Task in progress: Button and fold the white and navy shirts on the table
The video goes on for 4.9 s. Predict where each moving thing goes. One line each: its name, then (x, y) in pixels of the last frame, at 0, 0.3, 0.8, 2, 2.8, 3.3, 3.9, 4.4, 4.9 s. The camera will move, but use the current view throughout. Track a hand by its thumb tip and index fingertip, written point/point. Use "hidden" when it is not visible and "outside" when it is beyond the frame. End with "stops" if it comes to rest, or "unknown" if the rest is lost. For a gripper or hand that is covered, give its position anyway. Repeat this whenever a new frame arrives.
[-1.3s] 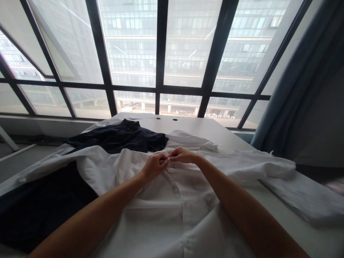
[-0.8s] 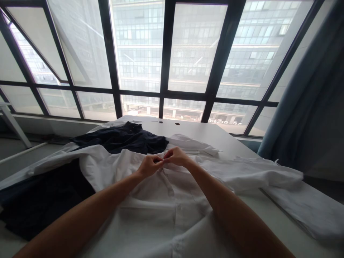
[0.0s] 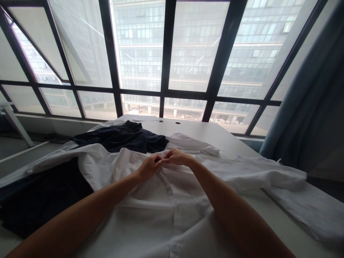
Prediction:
white button-up shirt: (172, 204) (172, 206) (172, 206) (172, 204) (172, 201) (172, 190) (173, 214) (172, 212) (171, 211)
left hand: (165, 161)/(163, 163) (164, 162)/(164, 163) (165, 161)/(165, 163) (163, 161)/(162, 158) (158, 154)/(160, 154) (161, 134)/(164, 135) (169, 169)/(169, 170) (173, 170)/(170, 174) (174, 168)/(171, 174)
right hand: (164, 162)/(164, 164) (165, 163)/(165, 165) (165, 163)/(166, 162) (165, 159)/(168, 162) (181, 153)/(176, 154) (186, 139)/(183, 135) (166, 172)/(174, 175) (174, 171)/(175, 174) (173, 167)/(172, 170)

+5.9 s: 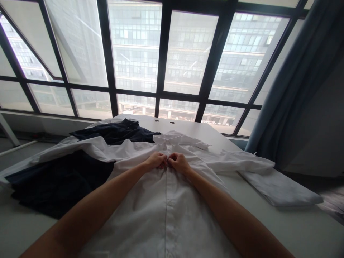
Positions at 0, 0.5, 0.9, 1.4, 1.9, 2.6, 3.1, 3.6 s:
white button-up shirt: (167, 193) (166, 193) (166, 193) (167, 193) (166, 189) (165, 179) (165, 173) (166, 167)
left hand: (172, 156)/(167, 163) (173, 155)/(167, 161) (171, 155)/(166, 161) (168, 156)/(168, 159) (162, 155)/(155, 147) (146, 143)/(146, 142) (143, 120)/(140, 121) (156, 141)/(155, 133)
right hand: (168, 160)/(169, 160) (167, 160)/(167, 161) (169, 158)/(168, 161) (169, 157)/(172, 163) (181, 154)/(182, 150) (190, 149)/(191, 147) (199, 131)/(201, 131) (183, 146)/(184, 143)

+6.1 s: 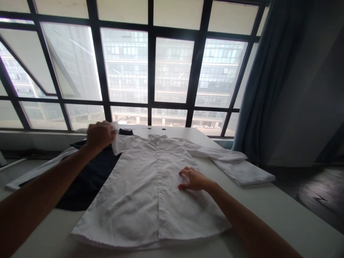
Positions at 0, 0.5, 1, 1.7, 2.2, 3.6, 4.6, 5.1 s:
left hand: (117, 133)/(111, 133) (144, 178)/(136, 175) (168, 166)/(169, 166) (143, 161)/(140, 155) (141, 154)/(139, 152) (149, 150)/(148, 146) (136, 157)/(133, 152) (136, 156)/(134, 153)
right hand: (178, 188)/(179, 175) (179, 188)/(179, 175) (176, 181)/(173, 160) (190, 191)/(177, 186) (186, 204)/(184, 194) (156, 193)/(150, 176) (154, 187)/(153, 176) (195, 148)/(202, 149)

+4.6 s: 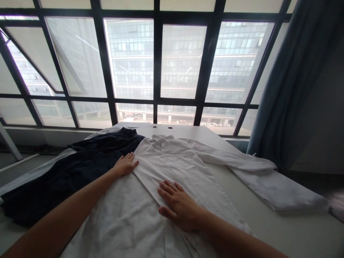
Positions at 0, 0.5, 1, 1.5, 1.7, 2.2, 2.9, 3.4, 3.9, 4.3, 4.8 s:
white button-up shirt: (166, 183) (165, 184) (163, 184) (159, 179) (160, 185) (161, 185) (160, 194) (162, 194) (163, 193) (163, 195) (167, 196)
left hand: (137, 162)/(135, 155) (137, 161)/(136, 156) (137, 161)/(136, 156) (137, 160)/(137, 157) (135, 156)/(136, 156) (147, 167)/(144, 158) (133, 175)/(130, 176) (142, 214)/(141, 200) (130, 213)/(138, 202) (138, 219)/(133, 222) (154, 254)/(169, 215)
right hand: (157, 210)/(155, 190) (208, 153)/(217, 154) unknown

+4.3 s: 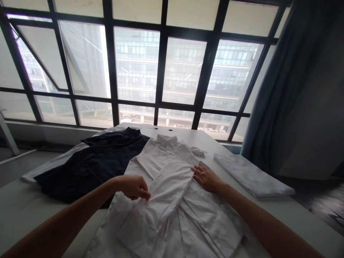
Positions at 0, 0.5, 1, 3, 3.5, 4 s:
white button-up shirt: (169, 183) (172, 183) (171, 179) (166, 178) (172, 178) (176, 179)
left hand: (153, 195)/(147, 200) (166, 219)/(175, 195) (184, 228)/(195, 206) (142, 164)/(140, 157) (131, 186)/(121, 187) unknown
right hand: (195, 175)/(191, 169) (182, 177)/(180, 167) (185, 162)/(187, 156) (186, 165)/(188, 163) (209, 181)/(215, 179) (212, 183)/(214, 182)

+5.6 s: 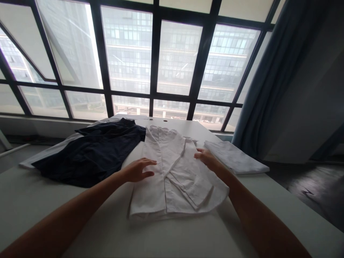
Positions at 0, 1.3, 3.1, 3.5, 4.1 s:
white button-up shirt: (169, 168) (162, 175) (167, 163) (163, 163) (161, 168)
left hand: (155, 177)/(158, 167) (155, 181)/(159, 174) unknown

